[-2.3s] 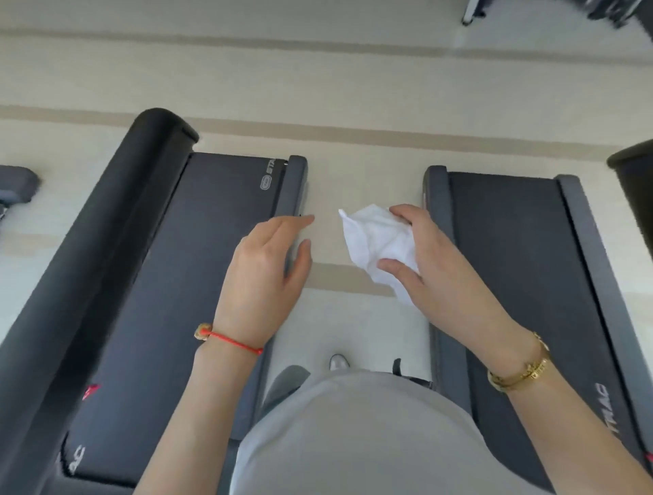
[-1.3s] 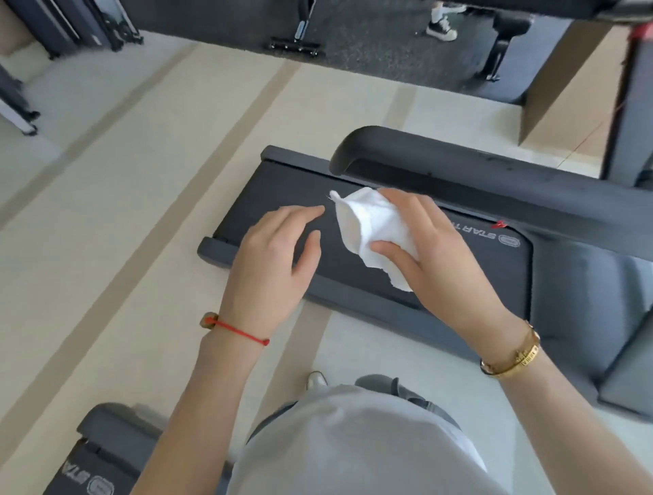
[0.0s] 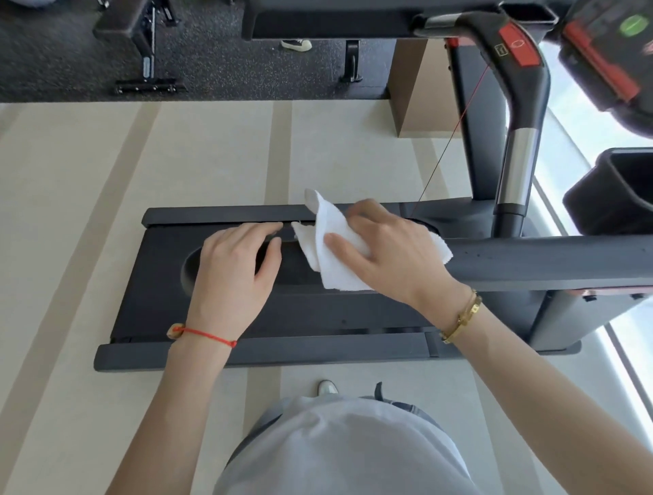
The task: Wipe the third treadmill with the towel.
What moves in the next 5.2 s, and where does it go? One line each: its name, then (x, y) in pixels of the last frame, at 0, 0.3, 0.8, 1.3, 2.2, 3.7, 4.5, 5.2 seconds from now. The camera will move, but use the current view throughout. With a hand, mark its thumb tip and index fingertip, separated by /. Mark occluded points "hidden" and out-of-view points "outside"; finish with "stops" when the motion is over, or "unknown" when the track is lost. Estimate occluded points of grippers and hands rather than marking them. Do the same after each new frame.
white towel: (342, 247) (314, 258) (293, 261) (284, 263) (293, 261) (264, 260) (300, 260) (311, 261)
left hand: (270, 242)/(276, 233) (243, 244)/(252, 232) (212, 247)/(224, 239) (206, 249)/(219, 238) (201, 248)/(217, 238) (201, 250)/(216, 238) (200, 249)/(216, 238) (260, 246)/(272, 243)
right hand: (333, 234)/(355, 244) (312, 237)/(297, 216) (284, 234)/(294, 235) (271, 247)/(285, 232) (291, 235)/(301, 240) (254, 225)/(273, 241) (294, 230)/(309, 242) (318, 225)/(329, 245)

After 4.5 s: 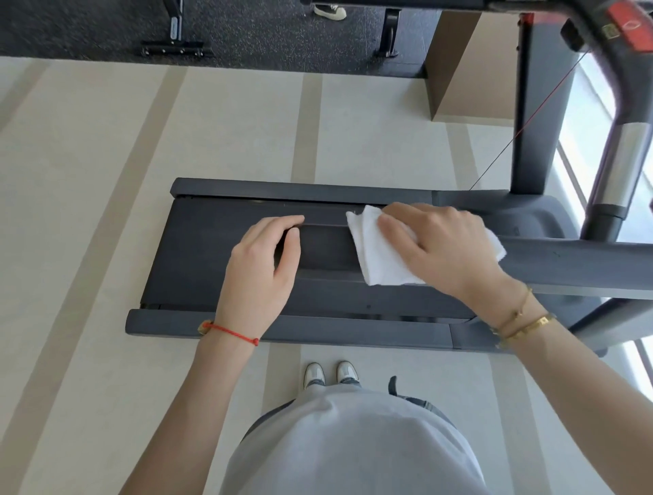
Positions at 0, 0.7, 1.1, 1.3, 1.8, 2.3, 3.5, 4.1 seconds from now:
white towel: (390, 248) (400, 251) (502, 250) (473, 254) (491, 255) (517, 259) (489, 256) (505, 257)
left hand: (289, 230)/(301, 219) (352, 231)/(359, 228) (411, 233)/(418, 229) (432, 231)/(432, 234) (451, 229)/(445, 238) (449, 226)/(449, 233) stops
right hand: (391, 217)/(397, 231) (417, 214)/(417, 235) (519, 214)/(518, 239) (484, 219)/(482, 237) (500, 222)/(494, 231) (528, 227)/(512, 232) (495, 224)/(487, 234) (520, 238)/(497, 228)

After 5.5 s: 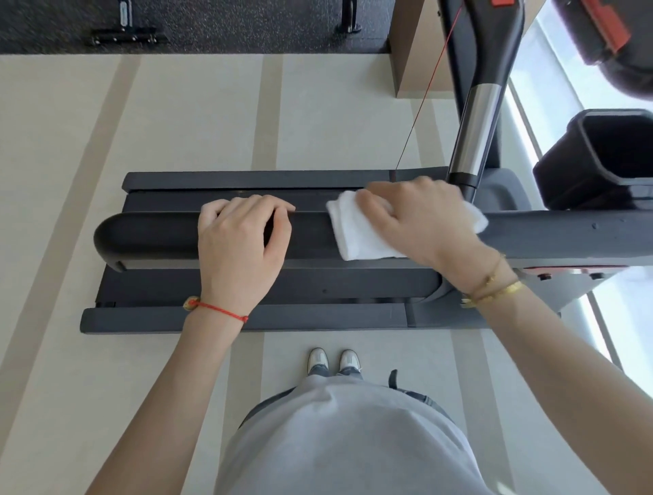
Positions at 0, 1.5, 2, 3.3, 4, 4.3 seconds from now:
white towel: (367, 227) (591, 234) (575, 238) (618, 230) (608, 150) (622, 148)
left hand: (274, 203)/(289, 211) (506, 198)/(503, 203) (506, 197)/(501, 208) (519, 184)/(516, 189) (574, 146)/(543, 132) (571, 147)/(556, 151)
right hand: (367, 186)/(380, 206) (613, 204)/(589, 195) (589, 226)/(557, 201) (619, 225)/(612, 200) (606, 139)/(612, 109) (626, 143)/(610, 108)

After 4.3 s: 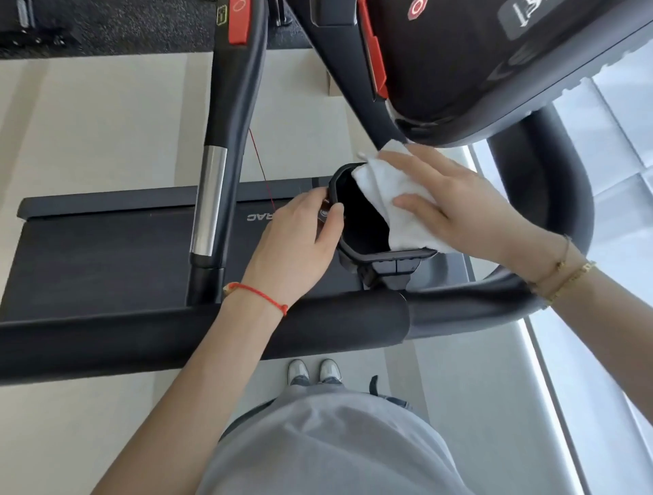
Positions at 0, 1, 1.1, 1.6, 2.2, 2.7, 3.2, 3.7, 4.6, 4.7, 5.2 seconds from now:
white towel: (400, 199) (414, 201) (410, 198) (368, 195) (410, 200) (420, 210) (408, 199) (367, 195) (393, 195) (404, 198) (418, 213)
left hand: (336, 202)/(339, 201) (340, 201)/(338, 215) (339, 199)/(339, 211) (337, 203)/(335, 210) (338, 201)/(339, 195) (340, 201)/(341, 198) (339, 201)/(338, 196) (339, 204)/(334, 220) (339, 201)/(340, 201) stops
right hand: (398, 194)/(385, 151) (409, 201)/(423, 149) (403, 201)/(409, 145) (364, 186)/(340, 155) (398, 212)/(411, 148) (402, 213)/(427, 190) (395, 203)/(412, 150) (353, 188)/(335, 156) (397, 183)/(399, 148) (404, 196)/(418, 157) (410, 209)/(433, 207)

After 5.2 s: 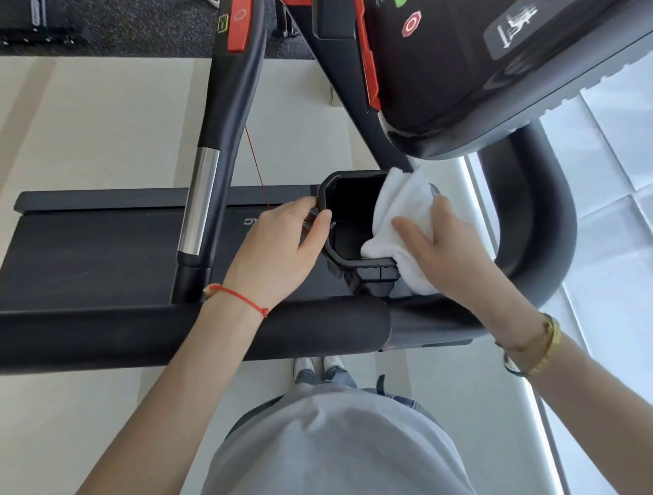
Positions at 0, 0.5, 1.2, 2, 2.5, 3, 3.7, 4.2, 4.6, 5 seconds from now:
white towel: (403, 223) (394, 212) (357, 204) (381, 206) (406, 219) (421, 223) (357, 266) (364, 264) (342, 243) (344, 250)
left hand: (326, 209)/(327, 208) (328, 208)/(326, 204) (326, 212)/(323, 223) (327, 209)/(326, 220) (327, 209)/(328, 221) (326, 208)/(326, 206) (307, 201)/(315, 223) (305, 199)/(319, 199) (296, 192)/(313, 190) (298, 197)/(313, 198)
right hand: (396, 218)/(418, 217) (392, 214)/(404, 163) (348, 197)/(336, 166) (377, 203)/(365, 160) (390, 214)/(412, 200) (420, 229)/(419, 180) (351, 276)/(361, 259) (349, 268)/(365, 257) (318, 236)/(335, 207) (337, 264)/(345, 236)

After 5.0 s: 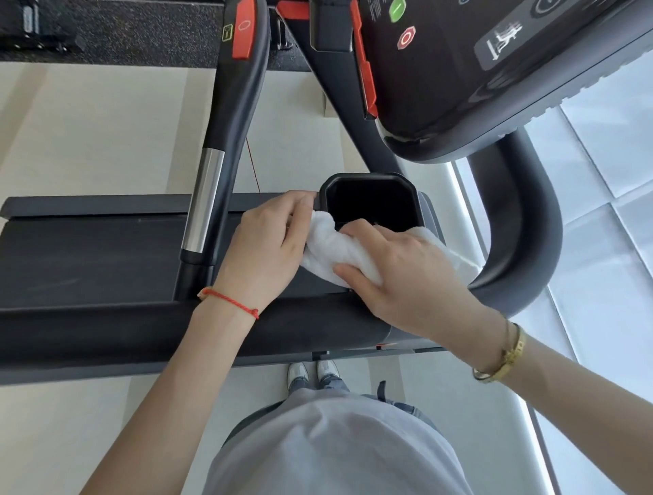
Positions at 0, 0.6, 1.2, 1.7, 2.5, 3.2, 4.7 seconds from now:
white towel: (345, 250) (332, 224) (360, 254) (388, 203) (347, 199) (341, 201) (396, 218)
left hand: (300, 198)/(314, 200) (304, 203)/(313, 199) (315, 205)/(317, 187) (325, 201)/(320, 177) (328, 208)/(328, 214) (328, 210)/(324, 222) (330, 207)/(331, 200)
right hand: (338, 263)/(345, 236) (315, 213)/(340, 225) (368, 263)/(370, 237) (388, 211)/(404, 180) (339, 208)/(322, 169) (345, 200)/(326, 168) (393, 221)/(409, 198)

